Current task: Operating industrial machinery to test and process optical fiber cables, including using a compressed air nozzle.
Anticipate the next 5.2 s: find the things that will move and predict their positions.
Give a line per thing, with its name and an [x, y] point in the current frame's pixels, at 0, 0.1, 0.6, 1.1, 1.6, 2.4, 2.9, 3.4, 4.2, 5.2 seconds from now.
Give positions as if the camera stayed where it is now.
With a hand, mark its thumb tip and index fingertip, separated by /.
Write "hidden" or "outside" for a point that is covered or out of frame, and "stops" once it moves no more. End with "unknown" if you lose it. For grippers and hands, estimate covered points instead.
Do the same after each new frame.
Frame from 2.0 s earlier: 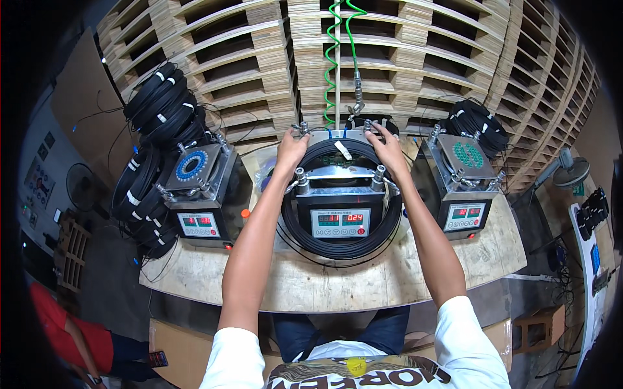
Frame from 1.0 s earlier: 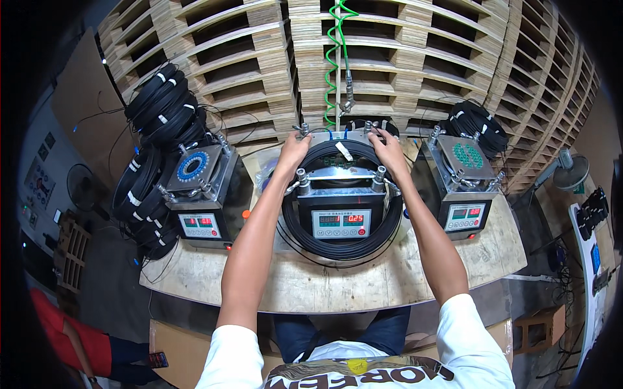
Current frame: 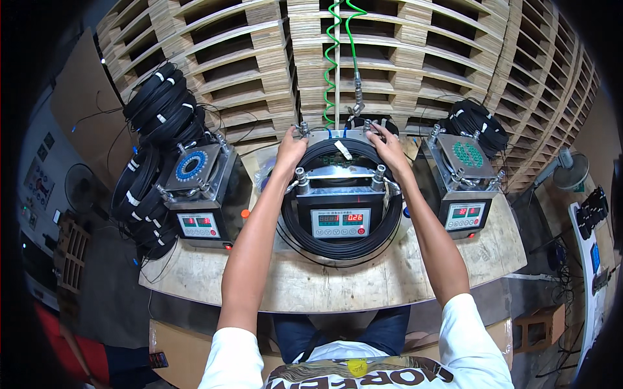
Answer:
left hand: [310, 136]/[294, 128] [316, 134]/[297, 124] [295, 118]/[294, 125] [302, 112]/[298, 123] [293, 111]/[283, 126] [297, 112]/[295, 127] [299, 115]/[299, 132] [307, 115]/[306, 127] [303, 116]/[303, 129] [300, 118]/[294, 129]
right hand: [367, 132]/[372, 128] [370, 128]/[371, 126] [383, 118]/[373, 130] [390, 114]/[375, 131] [392, 115]/[373, 128] [390, 116]/[376, 127] [385, 117]/[374, 127] [385, 118]/[379, 132] [384, 118]/[377, 130] [389, 116]/[377, 130]

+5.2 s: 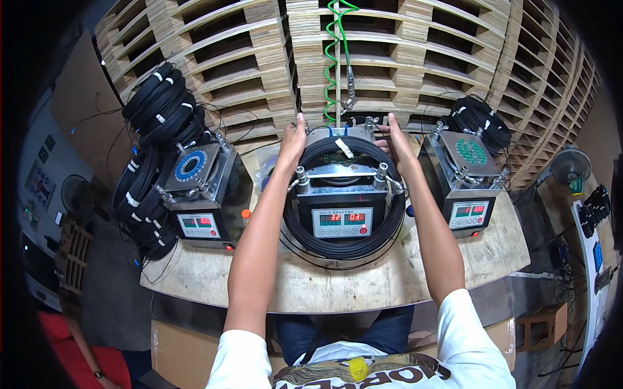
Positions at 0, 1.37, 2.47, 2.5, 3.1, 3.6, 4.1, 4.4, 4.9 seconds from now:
right hand: [391, 114]/[379, 127] [376, 114]/[379, 113] [364, 99]/[359, 104] [369, 99]/[365, 103] [376, 130]/[380, 117] [376, 131]/[379, 121] [379, 131]/[381, 121] [389, 126]/[389, 119] [386, 127]/[388, 119]

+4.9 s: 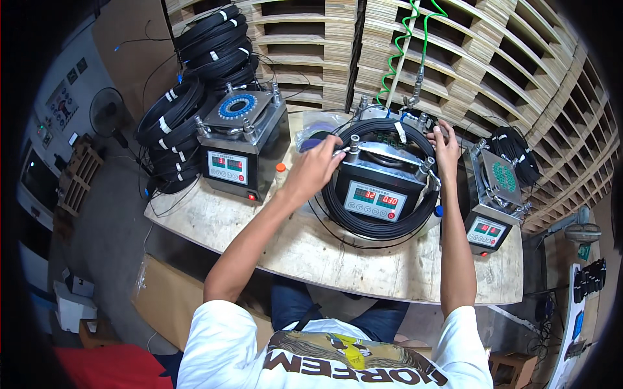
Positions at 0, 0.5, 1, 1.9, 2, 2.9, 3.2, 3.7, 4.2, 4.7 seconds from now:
left hand: [341, 150]/[336, 140] [371, 159]/[362, 157] [359, 143]/[349, 136] [355, 148]/[348, 128] [354, 146]/[347, 127] [386, 110]/[385, 102] [383, 122]/[379, 117] [375, 108]/[374, 115] [346, 100]/[359, 108] [319, 82]/[320, 79]
right hand: [436, 127]/[439, 120] [442, 127]/[444, 122] [442, 172]/[445, 174] [396, 156]/[405, 160] [396, 134]/[405, 137] [410, 122]/[413, 117] [408, 130]/[413, 126] [407, 129]/[412, 124] [415, 128]/[417, 126] [482, 110]/[479, 97]

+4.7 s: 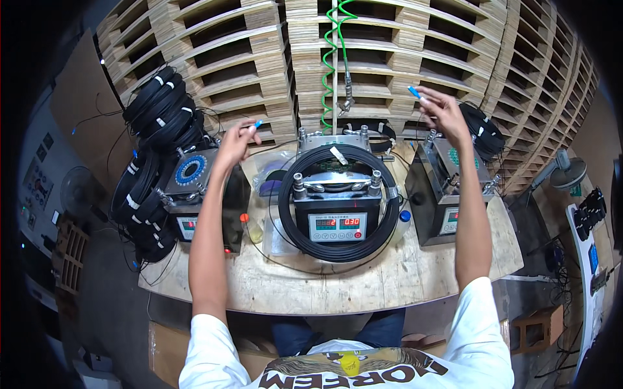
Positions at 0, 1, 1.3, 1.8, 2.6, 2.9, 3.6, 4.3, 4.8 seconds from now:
black fiber cable coil with blue connectors: [338, 202] [338, 203] [338, 204] [335, 198] [333, 285] [336, 298] stops
square metal polishing plate with green ring: [335, 163] [335, 163] [335, 163] [335, 163] [335, 163] [335, 163] [335, 163] [335, 163] [333, 148]
left hand: [254, 127]/[256, 123] [320, 155]/[308, 141] [315, 168]/[306, 148] [309, 157]/[303, 143] [312, 249]/[307, 239] [323, 268]/[316, 260] [320, 268]/[304, 260] [282, 164]/[286, 166] [310, 167]/[304, 144]
right hand: [419, 102]/[414, 90] [363, 151]/[366, 145] [361, 168]/[365, 152] [356, 159]/[359, 145] [354, 240]/[361, 230] [353, 262]/[359, 253] [358, 266]/[368, 254] [380, 164]/[379, 173] [355, 128]/[356, 136]

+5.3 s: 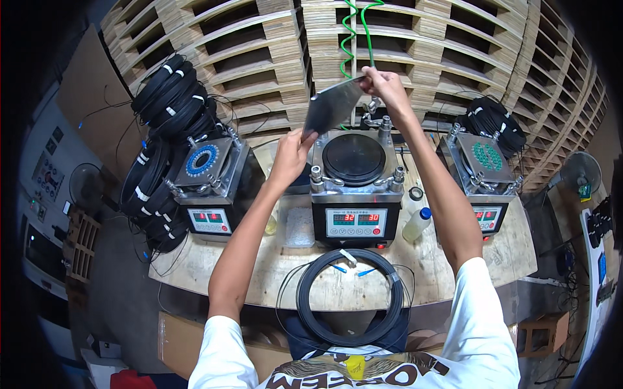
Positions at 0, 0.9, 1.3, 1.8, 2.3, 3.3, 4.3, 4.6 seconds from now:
square metal polishing plate with green ring: [334, 105] [320, 112] [315, 111] [325, 111] stops
metal air nozzle on green hose: [374, 102] [374, 102] [365, 85] [378, 93] [385, 115] [375, 155] [394, 161] [396, 165]
left hand: [314, 137]/[315, 130] [317, 143]/[315, 149] [310, 144]/[306, 146] [316, 146]/[309, 151] [311, 144]/[313, 146] stops
right hand: [365, 69]/[360, 84] [340, 82]/[335, 87] [367, 88]/[366, 91] [368, 99]/[374, 92] [376, 113]/[370, 106] [361, 157]/[359, 160] [379, 158]/[378, 158] [385, 157]/[382, 158]

